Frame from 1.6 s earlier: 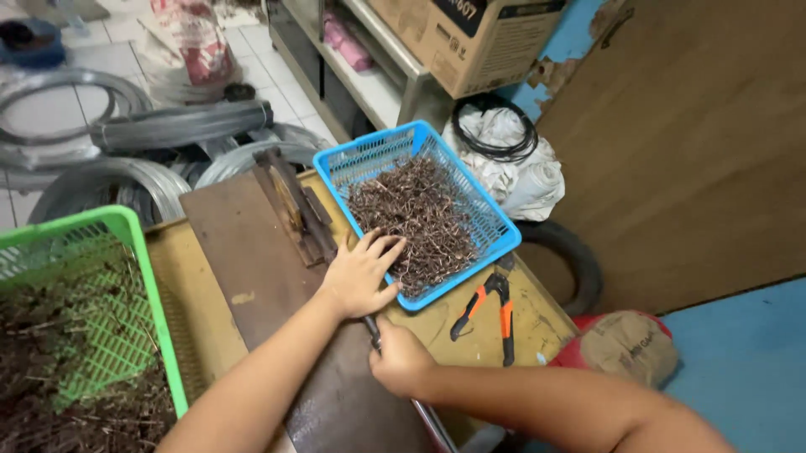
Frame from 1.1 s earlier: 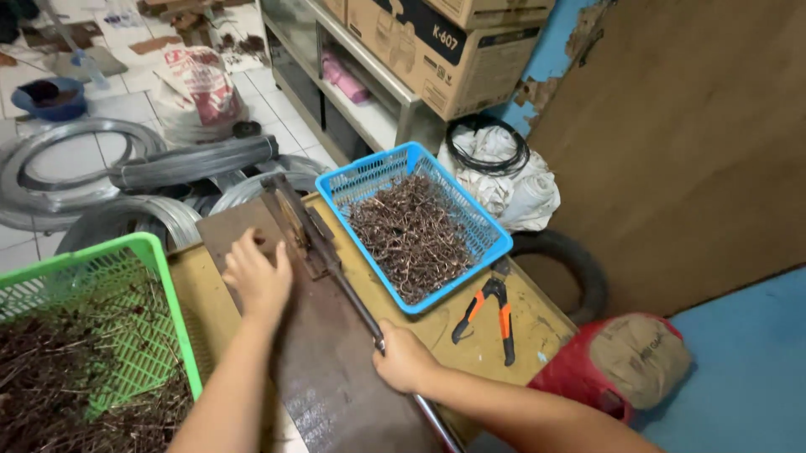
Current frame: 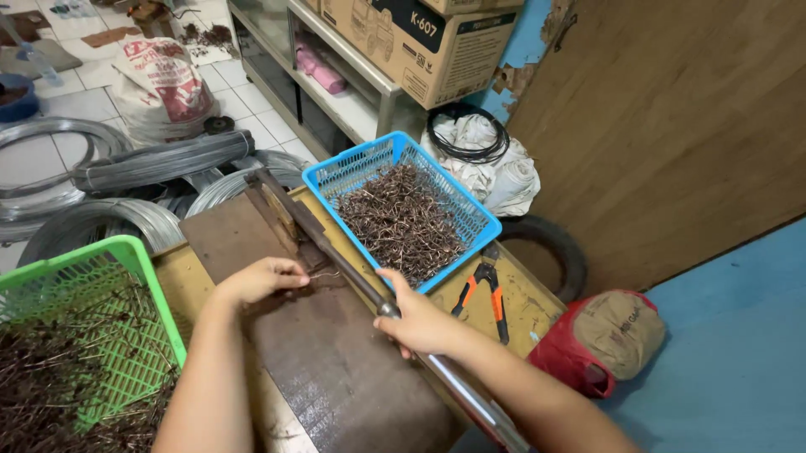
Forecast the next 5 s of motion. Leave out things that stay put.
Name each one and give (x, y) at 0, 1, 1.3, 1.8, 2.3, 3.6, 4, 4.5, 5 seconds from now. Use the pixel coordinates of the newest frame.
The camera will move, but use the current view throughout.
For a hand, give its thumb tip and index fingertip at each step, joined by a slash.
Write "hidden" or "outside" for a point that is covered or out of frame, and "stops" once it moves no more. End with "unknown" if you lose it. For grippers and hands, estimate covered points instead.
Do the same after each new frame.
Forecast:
long metal press lever: (382, 305) (383, 324) (381, 327) (373, 324) stops
small copper wire pieces: hidden hidden hidden hidden hidden (125, 347) (140, 314) (132, 301) (131, 304)
left hand: (308, 284)/(309, 285) (255, 227)/(259, 239) (251, 235)/(255, 240) (200, 279)/(194, 258) (177, 365)/(158, 350) (127, 352)/(130, 352) (141, 334)/(130, 312) (132, 322)/(124, 306) (145, 334)/(134, 294)
right hand: (379, 325)/(377, 277) (376, 340)/(377, 298) (370, 339)/(360, 298) (365, 340)/(357, 294) (368, 338)/(358, 292) stops

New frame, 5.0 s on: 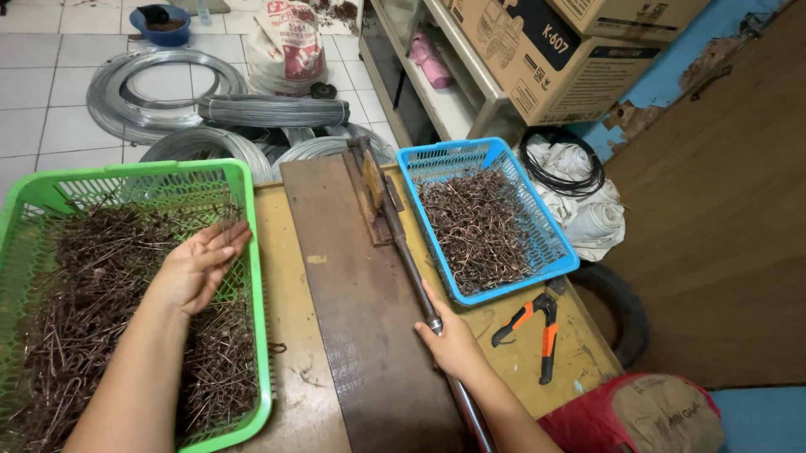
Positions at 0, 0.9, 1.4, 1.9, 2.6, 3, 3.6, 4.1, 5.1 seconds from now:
small copper wire pieces: (228, 226) (312, 227) (338, 217) (368, 210) (373, 209) (377, 209) (376, 209) (384, 203) (384, 203)
left hand: (232, 256)/(231, 219) (313, 232)/(317, 220) (337, 217)/(336, 211) (359, 211)/(354, 207) (365, 210)/(361, 212) (367, 209)/(363, 211) (368, 210)/(363, 211) (474, 269)/(473, 233) (469, 276)/(472, 238)
right hand: (419, 325)/(423, 280) (423, 342)/(428, 287) (434, 334)/(433, 276) (433, 337)/(434, 284) (430, 333)/(435, 285) (430, 334)/(434, 285) (433, 333)/(431, 284) (429, 334)/(437, 305) (430, 338)/(437, 329)

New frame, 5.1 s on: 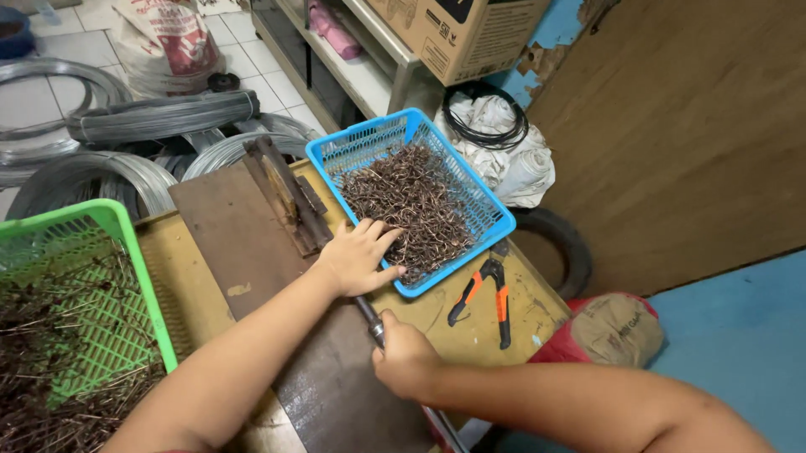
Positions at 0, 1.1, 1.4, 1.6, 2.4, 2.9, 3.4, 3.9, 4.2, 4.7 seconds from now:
long metal press lever: (371, 320) (372, 318) (370, 318) (370, 316) (371, 318) (369, 319) (370, 320) (372, 293) (380, 310) (377, 314)
small copper wire pieces: (295, 216) (295, 216) (295, 216) (295, 216) (295, 216) (295, 216) (283, 220) (287, 233) (271, 269) hidden
left hand: (406, 272)/(401, 229) (404, 264)/(400, 217) (405, 268)/(401, 219) (407, 266)/(403, 217) (414, 273)/(404, 224) (300, 233)/(281, 215) (275, 219)/(272, 220) (279, 231)/(279, 229) (248, 264)/(243, 264) (297, 190)/(299, 179)
right hand: (379, 349)/(384, 336) (380, 343)/(384, 336) (378, 344)/(383, 335) (377, 342)/(381, 333) (363, 343)/(370, 334) (365, 344)/(375, 341) (361, 345)/(373, 340) (372, 322)/(373, 278) (377, 334)/(380, 298) (374, 338)/(378, 310)

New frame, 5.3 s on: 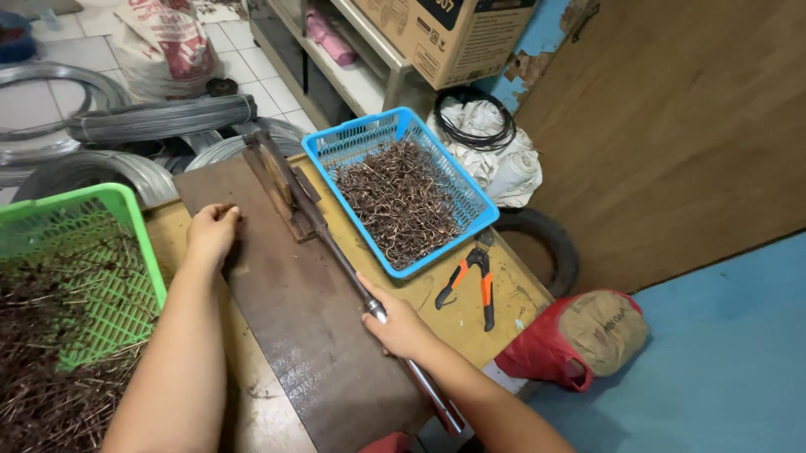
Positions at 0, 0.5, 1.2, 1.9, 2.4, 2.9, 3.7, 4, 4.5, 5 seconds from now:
long metal press lever: (368, 299) (364, 300) (363, 294) (365, 294) (364, 292) (367, 297) (367, 270) (371, 264) (371, 256) (373, 268)
small copper wire pieces: hidden hidden hidden hidden (126, 285) (132, 271) (264, 216) (275, 198) (273, 202) (289, 201)
left hand: (241, 206)/(235, 204) (115, 289)/(75, 265) (130, 329)/(123, 322) (133, 325)/(136, 322) (123, 294)/(122, 283) (133, 276)/(126, 264) (254, 225)/(257, 225) (266, 208)/(268, 206) (264, 210)/(266, 209) (285, 202)/(284, 197)
right hand: (364, 319)/(354, 276) (362, 324)/(360, 275) (361, 314)/(361, 274) (362, 312)/(361, 273) (361, 314)/(361, 275) (361, 320)/(362, 275) (364, 301)/(368, 245) (368, 296)/(367, 237) (372, 289)/(368, 233) (371, 304)/(370, 247)

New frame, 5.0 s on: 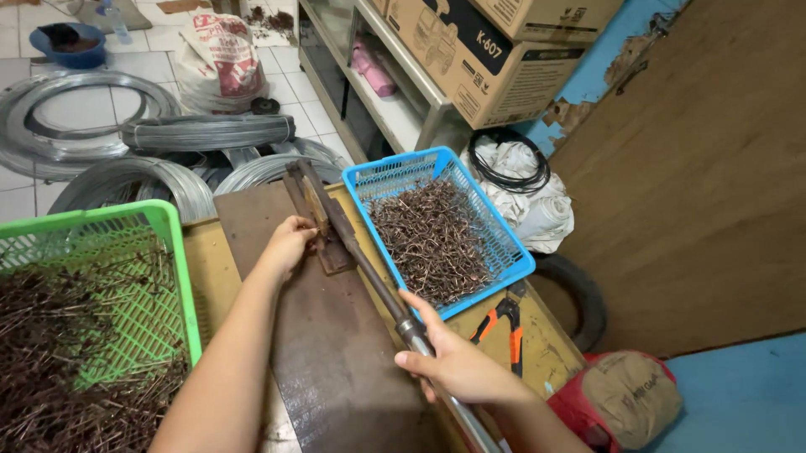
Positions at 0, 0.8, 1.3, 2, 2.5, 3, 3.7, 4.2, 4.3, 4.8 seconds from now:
long metal press lever: (402, 318) (401, 337) (400, 335) (396, 339) stops
left hand: (315, 232)/(315, 227) (306, 225)/(301, 219) (317, 230)/(315, 235) (318, 230)/(317, 231) (424, 305)/(431, 257) (421, 304)/(433, 266) (431, 313)/(435, 263) stops
right hand: (396, 359)/(400, 294) (396, 369)/(403, 313) (397, 368)/(403, 313) (390, 371)/(398, 319) (386, 368)/(393, 336) (375, 359)/(393, 342) (382, 357)/(390, 343) (385, 355)/(390, 344) (385, 354)/(387, 341) (384, 346)/(393, 344)

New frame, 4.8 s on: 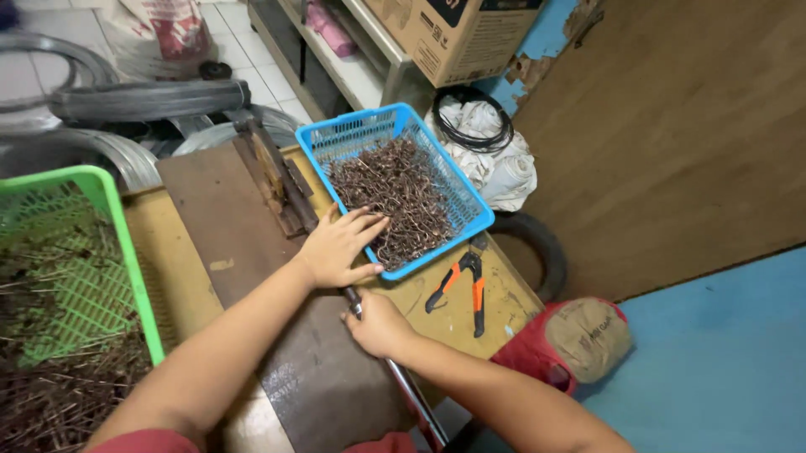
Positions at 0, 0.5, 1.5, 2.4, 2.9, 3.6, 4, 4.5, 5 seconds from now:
small copper wire pieces: (277, 201) (277, 201) (264, 193) (255, 259) hidden hidden hidden hidden hidden
left hand: (385, 270)/(388, 219) (232, 179)/(225, 174) (259, 194)/(263, 191) (241, 255)/(242, 257) (240, 165)/(274, 172) (191, 186)/(178, 178) (60, 280)/(6, 265) (146, 339)/(118, 318) (140, 393)/(119, 331)
right hand: (343, 309)/(352, 306) (341, 313)/(354, 312) (343, 314)/(355, 260) (346, 315)/(355, 276) (346, 315)/(350, 281) (339, 316)/(343, 277) (334, 309)/(333, 258) stops

